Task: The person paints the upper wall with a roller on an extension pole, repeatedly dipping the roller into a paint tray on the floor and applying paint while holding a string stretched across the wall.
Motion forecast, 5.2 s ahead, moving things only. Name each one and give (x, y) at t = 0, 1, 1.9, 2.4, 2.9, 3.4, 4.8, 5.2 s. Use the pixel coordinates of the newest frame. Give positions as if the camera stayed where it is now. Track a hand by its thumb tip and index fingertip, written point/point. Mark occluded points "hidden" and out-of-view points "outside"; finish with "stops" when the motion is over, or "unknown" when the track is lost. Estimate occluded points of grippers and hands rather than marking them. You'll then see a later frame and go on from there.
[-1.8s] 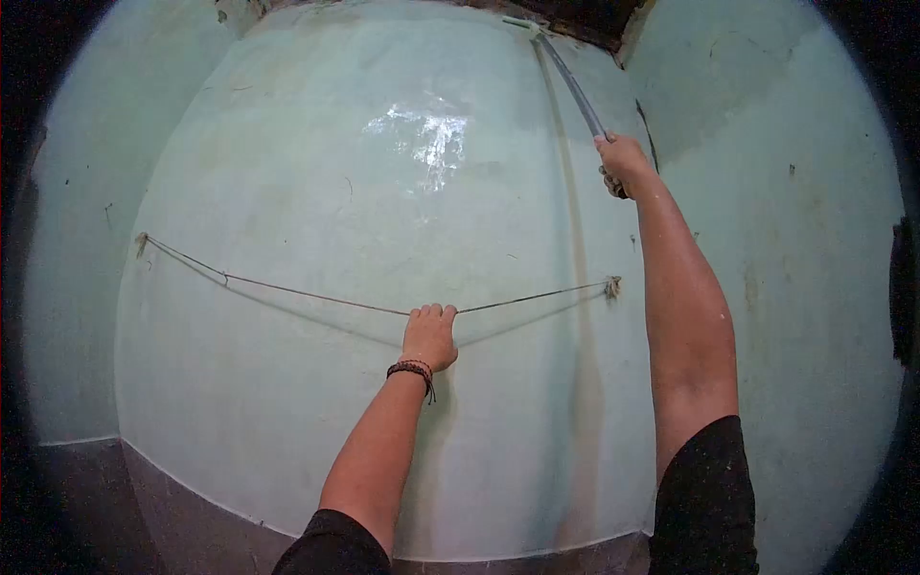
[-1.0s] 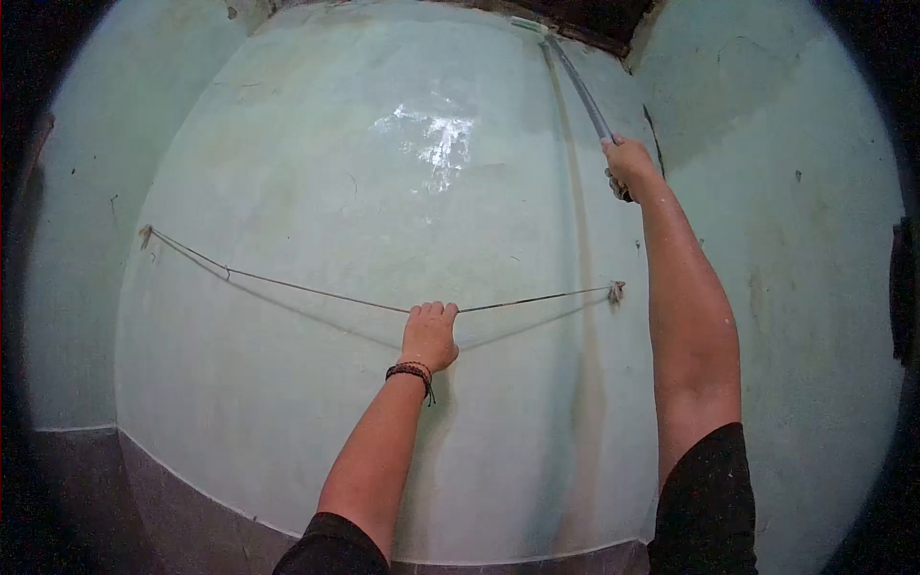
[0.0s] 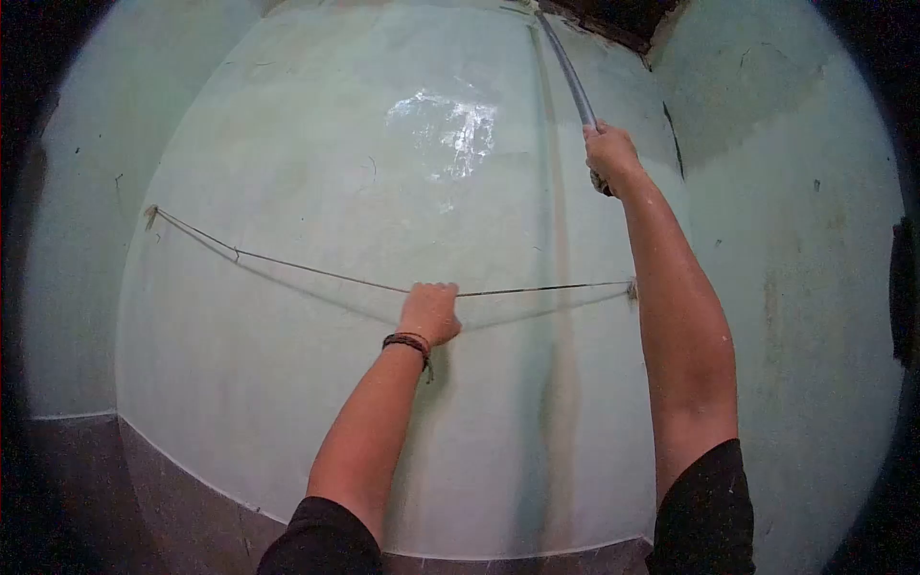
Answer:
paint roller on gray extension pole: (575, 86) (522, 62) (511, 90) (510, 67) (508, 76) (501, 61) (534, 66) (543, 72)
thin dark string: (407, 292) (369, 292) stops
left hand: (447, 317)/(451, 300) (405, 319)/(411, 300) (403, 320)/(409, 299) (407, 327)/(408, 301) stops
right hand: (588, 130)/(596, 124) (535, 95)/(541, 99) (526, 152)/(539, 145) (517, 120)/(530, 109) (517, 138)/(536, 118) (513, 119)/(522, 101) (545, 124)/(556, 107) (557, 134)/(569, 121)

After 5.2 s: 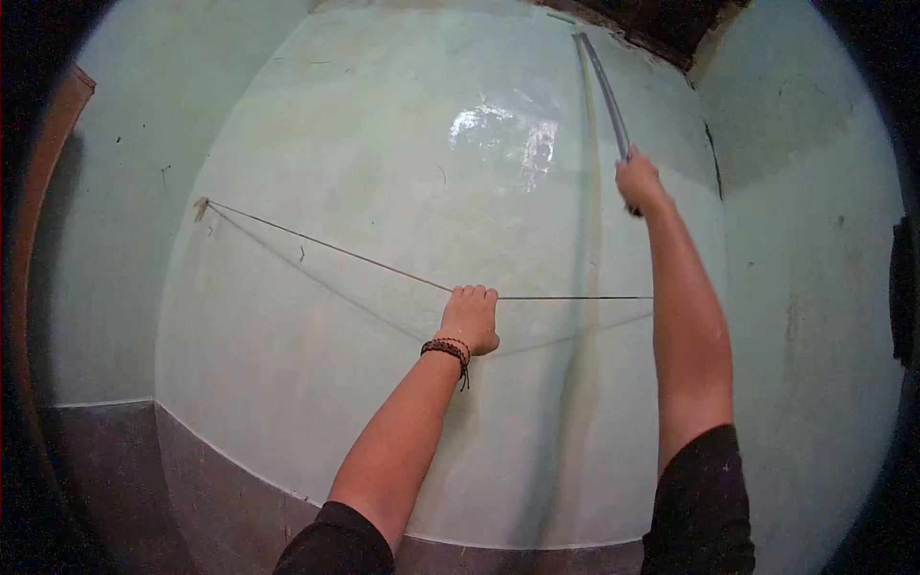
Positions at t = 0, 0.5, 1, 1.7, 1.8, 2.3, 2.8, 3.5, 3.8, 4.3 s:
paint roller on gray extension pole: (612, 106) (617, 160) (637, 157) (631, 149) (637, 159) (646, 185) (670, 173) (663, 184) (663, 123) (669, 174)
right hand: (624, 165)/(632, 152) (624, 260)/(641, 236) (646, 234)/(658, 215) (642, 223)/(654, 202) (648, 233)/(662, 213) (654, 285)/(668, 259) (682, 250)/(691, 231) (670, 268)/(684, 244) (674, 170)/(679, 166) (676, 257)/(689, 235)

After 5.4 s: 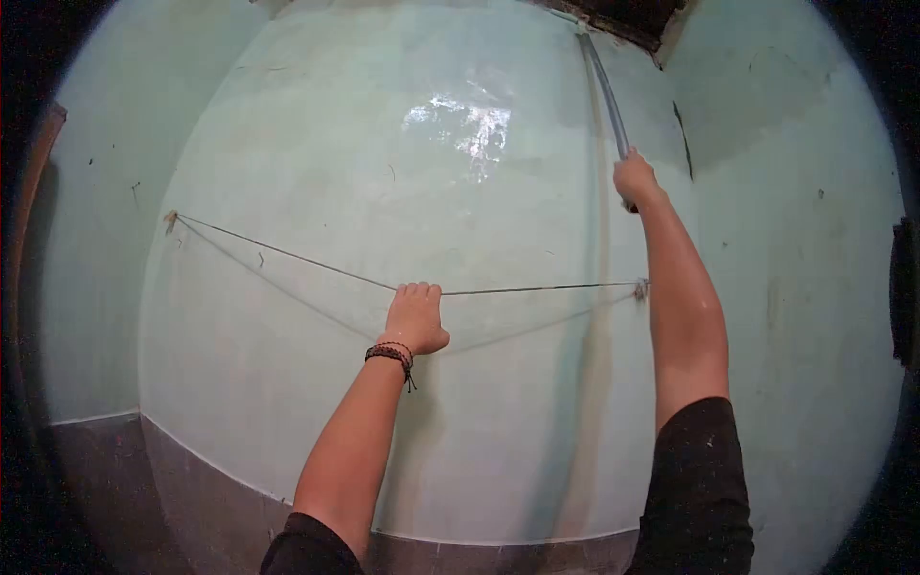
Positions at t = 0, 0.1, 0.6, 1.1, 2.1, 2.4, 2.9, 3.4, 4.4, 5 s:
paint roller on gray extension pole: (612, 105) (620, 129) (634, 140) (651, 147) (620, 92) (632, 135) (645, 281) (662, 300) (635, 286) (630, 242)
thin dark string: (395, 290) (397, 287) (392, 288) (394, 287) (394, 295) (395, 289) (386, 284) (418, 289) stops
left hand: (431, 326)/(432, 299) (436, 327)/(433, 297) (434, 323)/(434, 301) (435, 326)/(432, 298) (433, 324)/(432, 295) (431, 325)/(431, 299) (434, 328)/(435, 294) (661, 411)/(665, 402) (623, 364)/(635, 351) (613, 321)/(633, 303)
right hand: (622, 169)/(626, 151) (632, 205)/(642, 182) (650, 217)/(660, 194) (669, 226)/(679, 201) (635, 146)/(644, 138) (651, 211)/(662, 186) (631, 447)/(661, 409) (670, 511)/(642, 502) (622, 451)/(606, 477) (622, 352)/(606, 389)

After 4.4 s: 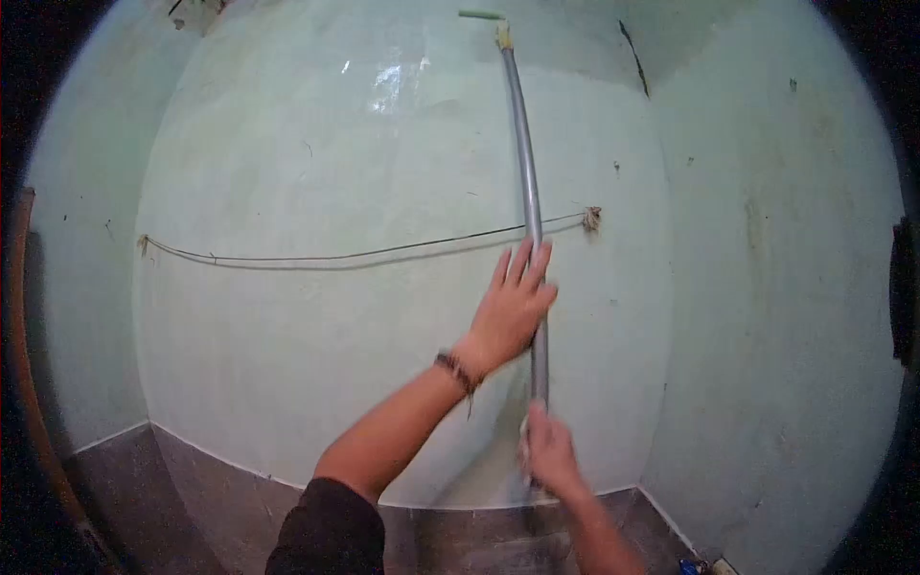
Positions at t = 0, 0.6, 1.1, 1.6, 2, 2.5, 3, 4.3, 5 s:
paint roller on gray extension pole: (532, 216) (532, 167) (554, 179) (560, 262) (557, 274) (557, 223) (573, 291) (551, 180) (552, 172)
left hand: (534, 305)/(544, 289) (527, 258)/(548, 235) (553, 243)/(568, 225) (563, 362)/(577, 353) (567, 414)/(578, 407) (561, 310)/(574, 300) (596, 429)/(599, 423) (559, 241)/(564, 231) (557, 238)/(567, 227)
right hand: (535, 406)/(526, 434) (539, 291)/(532, 333) (570, 344)/(553, 388) (564, 474)/(558, 498) (560, 520)/(554, 530) (569, 419)/(562, 450) (591, 520)/(585, 530) (577, 342)/(575, 379) (570, 333)/(569, 368)

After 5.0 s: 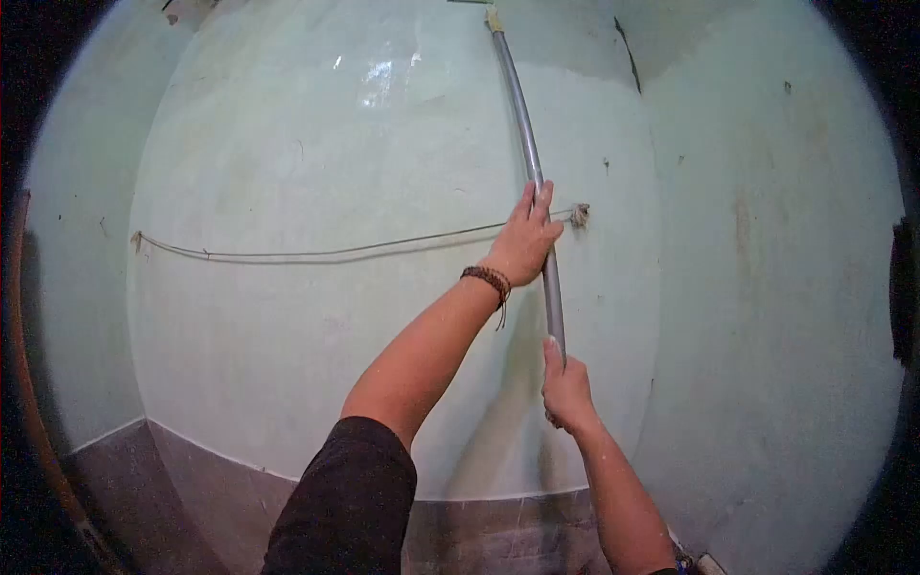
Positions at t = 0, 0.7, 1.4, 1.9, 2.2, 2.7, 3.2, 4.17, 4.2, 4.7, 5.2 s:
paint roller on gray extension pole: (535, 172) (539, 151) (561, 160) (562, 143) (561, 198) (571, 279) (531, 287) (555, 244) (554, 257) (454, 371) (389, 438)
left hand: (540, 239)/(550, 228) (542, 206)/(547, 197) (571, 223)/(577, 211) (573, 197)/(577, 188) (565, 277)/(575, 265) (544, 430)/(531, 395) (554, 420)/(518, 382) (579, 327)/(544, 296) (578, 345)/(543, 316) unknown
right hand: (549, 336)/(548, 370) (553, 300)/(561, 335) (579, 320)/(577, 356) (588, 298)/(586, 338) (569, 380)/(567, 408) (508, 558)/(515, 557) (519, 547)/(514, 540) (563, 453)/(561, 462) (559, 468)/(558, 475) unknown

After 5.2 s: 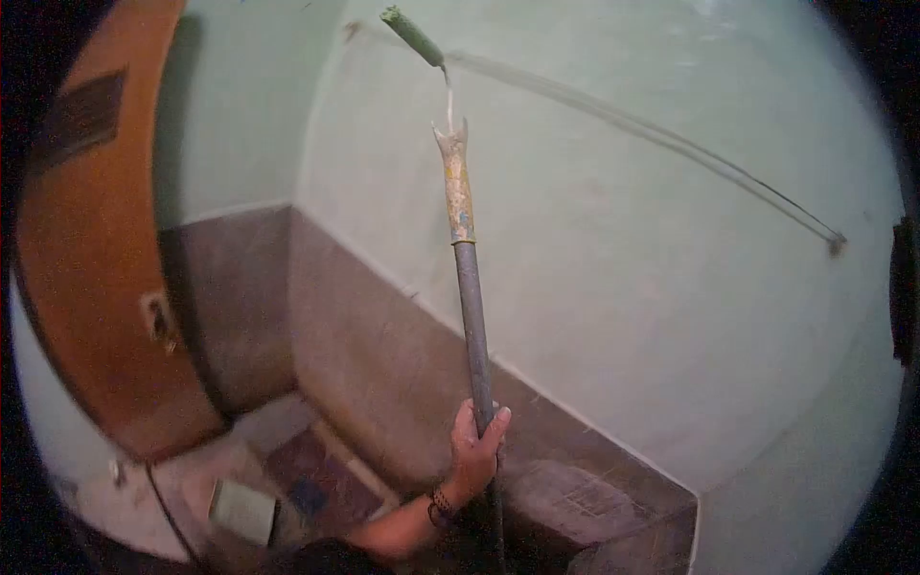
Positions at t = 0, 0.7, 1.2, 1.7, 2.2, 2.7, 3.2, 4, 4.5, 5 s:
paint roller on gray extension pole: (474, 331) (623, 302) (591, 433) (524, 470) (446, 480) (430, 472) (492, 463) (447, 473) (511, 466) (488, 465)
left hand: (505, 409)/(491, 409) (648, 295)/(641, 319) (600, 430)/(595, 440) (554, 478)/(541, 483) outside (547, 561)/(536, 567) outside (509, 450)/(491, 454) (581, 445)/(562, 440) (536, 440)/(516, 449)
right hand: (455, 571)/(456, 570) (761, 351)/(760, 355) (678, 389)/(675, 383) (598, 449)/(613, 444) (531, 455)/(529, 450) (499, 451)/(496, 440) (573, 431)/(564, 426) (540, 454)/(529, 454) (603, 430)/(581, 424) (573, 440)/(547, 431)

